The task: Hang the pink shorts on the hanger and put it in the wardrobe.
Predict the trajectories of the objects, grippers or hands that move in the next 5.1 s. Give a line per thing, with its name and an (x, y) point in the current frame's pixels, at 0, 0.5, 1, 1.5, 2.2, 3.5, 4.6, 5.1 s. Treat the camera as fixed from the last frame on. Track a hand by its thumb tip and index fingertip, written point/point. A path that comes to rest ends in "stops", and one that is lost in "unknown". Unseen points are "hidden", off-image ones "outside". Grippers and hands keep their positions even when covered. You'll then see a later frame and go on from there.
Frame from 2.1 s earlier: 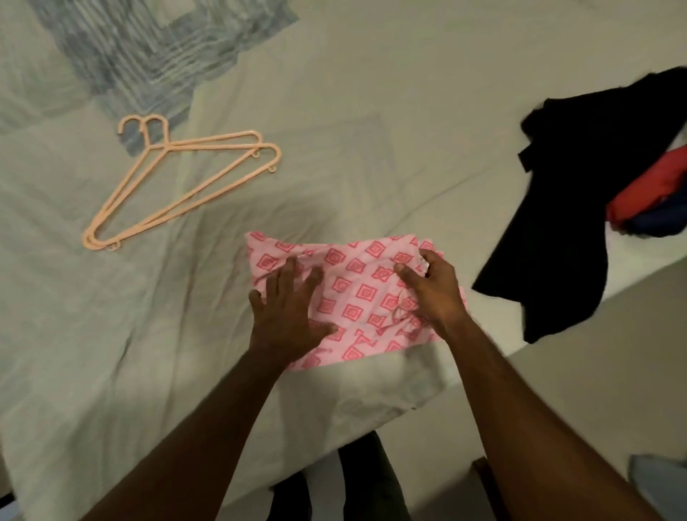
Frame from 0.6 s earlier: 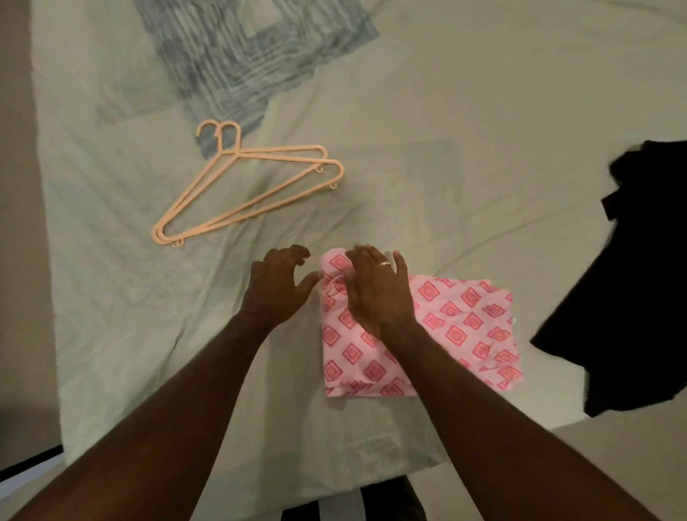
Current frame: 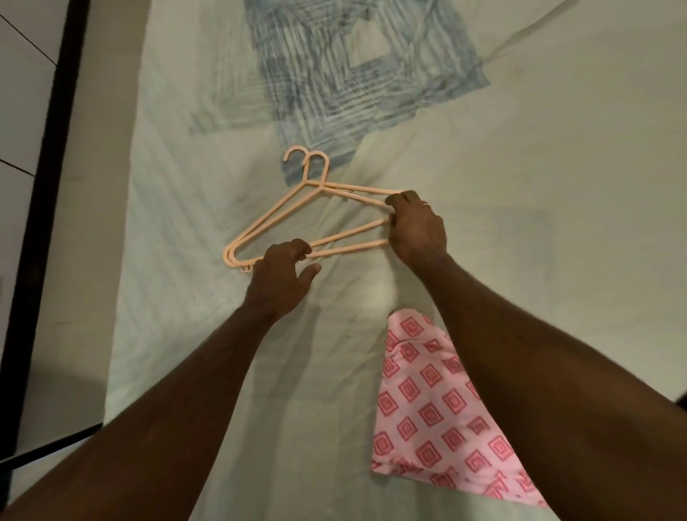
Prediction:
pink patterned shorts: (440, 414) (440, 414) (440, 414) (486, 422) (377, 407) outside hidden hidden
peach plastic hanger: (320, 222) (329, 270) (323, 318) (317, 378) (302, 390) outside hidden hidden
left hand: (318, 265)/(309, 253) (305, 255)/(284, 229) (299, 302)/(304, 310) (293, 379)/(294, 375) (280, 404)/(283, 393) outside unknown
right hand: (399, 216)/(390, 205) (392, 223)/(383, 221) (399, 334)/(411, 333) (401, 391)/(407, 383) (295, 369)/(290, 374) (233, 520)/(245, 489) unknown

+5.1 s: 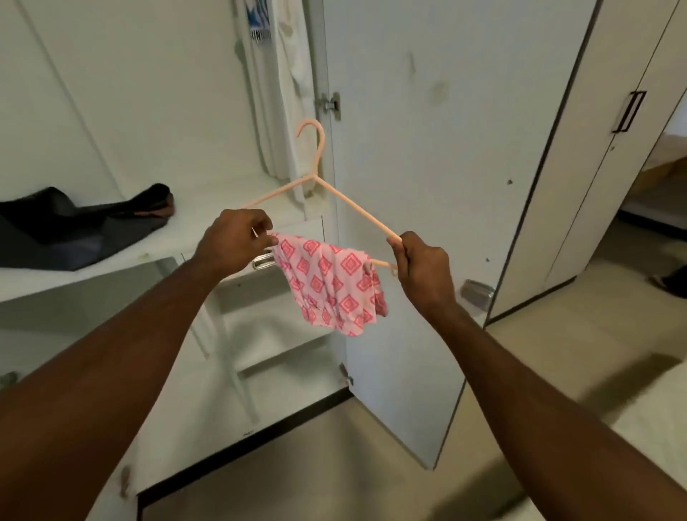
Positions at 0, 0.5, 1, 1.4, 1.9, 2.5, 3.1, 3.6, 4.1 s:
pink patterned shorts: (331, 284) (264, 153) (222, 40) outside outside outside outside hidden hidden
peach plastic hanger: (319, 215) (234, 60) outside outside outside outside outside hidden hidden
left hand: (277, 240)/(269, 234) (225, 137)/(216, 135) (198, 40)/(192, 40) outside outside outside (222, 1)/(216, 5) (281, 146)/(278, 151) (371, 282)/(366, 286)
right hand: (394, 238)/(399, 255) (302, 74)/(310, 91) outside outside outside outside outside (305, 144)/(311, 156) (405, 308)/(405, 326)

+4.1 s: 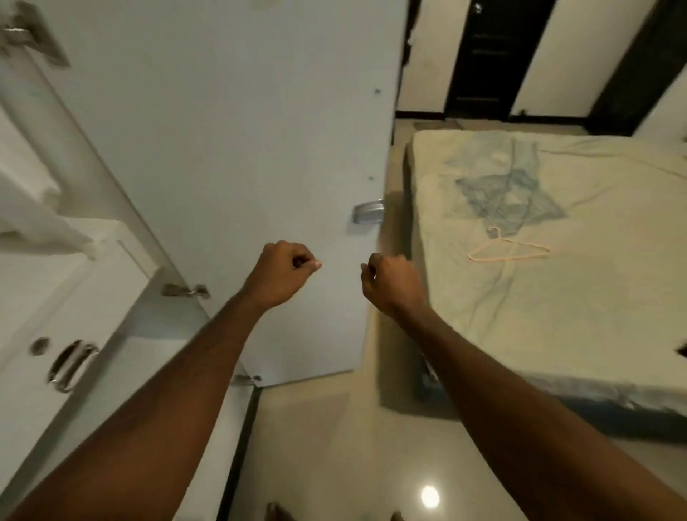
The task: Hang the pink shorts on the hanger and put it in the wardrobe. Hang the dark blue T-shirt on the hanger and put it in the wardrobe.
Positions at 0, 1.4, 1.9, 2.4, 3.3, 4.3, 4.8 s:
dark blue T-shirt: hidden outside outside outside outside (666, 295) (668, 315)
left hand: (318, 265)/(313, 274) outside outside outside outside outside outside
right hand: (364, 264)/(375, 279) outside outside outside outside outside outside

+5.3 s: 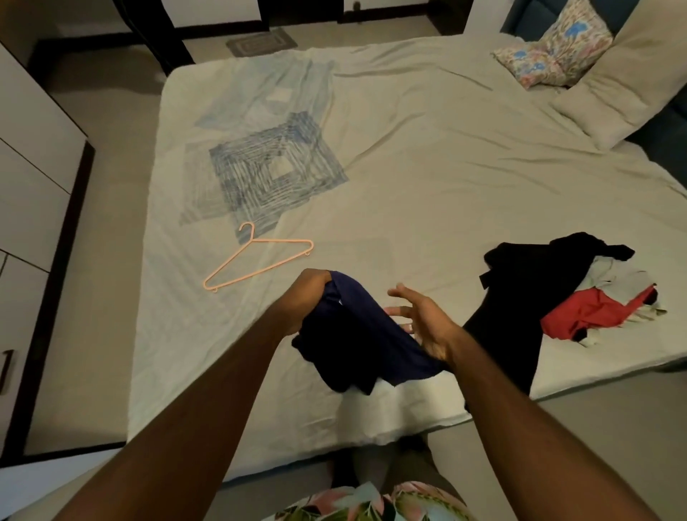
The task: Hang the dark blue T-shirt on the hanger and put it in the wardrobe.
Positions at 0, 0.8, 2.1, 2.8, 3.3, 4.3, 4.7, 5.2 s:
dark blue T-shirt: (354, 335) (301, 303) (331, 436) (330, 370) (331, 368) (326, 363) stops
left hand: (330, 284)/(336, 292) (245, 252)/(253, 260) (208, 365)/(206, 381) (260, 299)/(262, 306) (266, 309)/(257, 313) (256, 291)/(252, 292) (255, 290)/(249, 291) (253, 266)/(259, 269)
right hand: (389, 289)/(381, 299) (364, 260)/(352, 258) (387, 326)/(387, 329) (377, 285)/(365, 285) (365, 304)/(372, 288) (311, 253)/(306, 248) (311, 252)/(308, 247) (314, 264)/(312, 262)

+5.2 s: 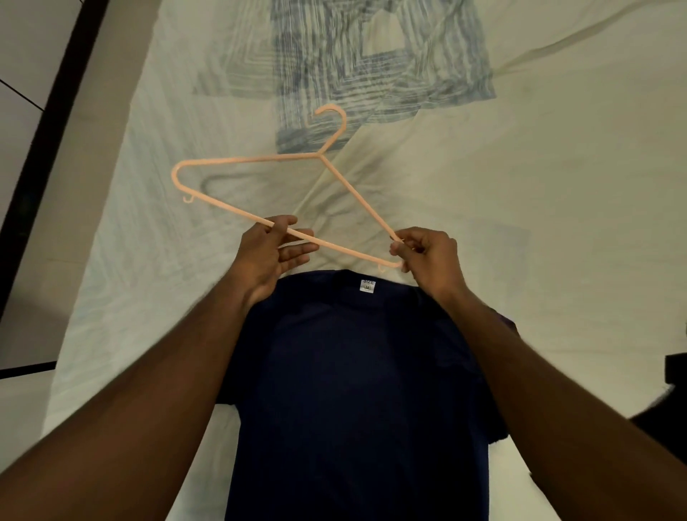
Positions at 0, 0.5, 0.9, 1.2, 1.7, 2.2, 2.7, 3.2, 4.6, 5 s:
peach plastic hanger: (301, 198) (331, 208) (337, 196) (340, 215) (361, 233) (385, 255) (407, 267) (378, 264) (201, 425) hidden
dark blue T-shirt: (360, 397) (360, 397) (360, 397) (363, 397) (363, 393) (366, 393) (367, 398) (367, 397) outside hidden
left hand: (288, 217)/(296, 223) (316, 233)/(322, 244) (337, 280)/(320, 267) (325, 275)/(327, 275) (318, 259)/(322, 260) (293, 274)/(303, 275) (292, 272)/(299, 283) (322, 258)/(329, 267) unknown
right hand: (394, 245)/(391, 240) (385, 173)/(371, 179) (389, 164)/(380, 170) (384, 178)/(379, 185) (401, 196)/(397, 201) (426, 231)/(422, 235) (435, 246)/(429, 252) (393, 243)/(389, 250) outside unknown

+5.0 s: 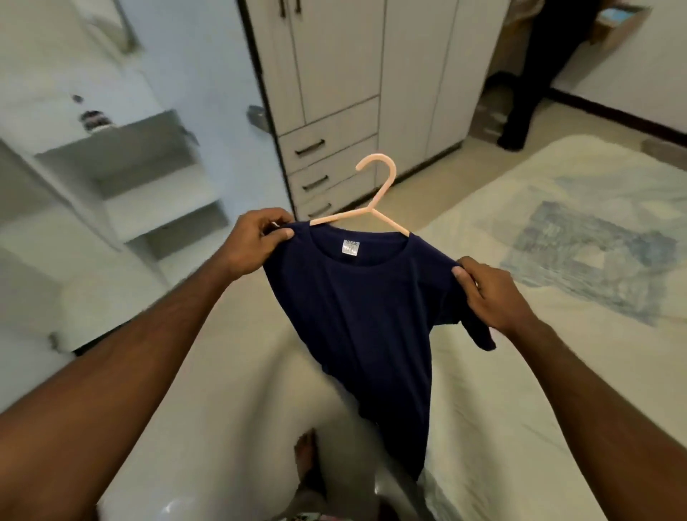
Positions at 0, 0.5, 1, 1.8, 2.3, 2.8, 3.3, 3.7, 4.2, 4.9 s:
peach plastic hanger: (364, 223) (81, 124) outside outside outside outside outside outside outside hidden
dark blue T-shirt: (370, 317) (143, 230) outside outside outside outside outside outside outside outside
left hand: (290, 231)/(299, 233) (6, 164)/(14, 163) outside outside outside outside outside outside outside (89, 34)/(87, 38)
right hand: (458, 266)/(454, 279) (208, 155)/(223, 168) outside/(49, 2) outside outside outside outside outside outside (116, 41)/(125, 54)

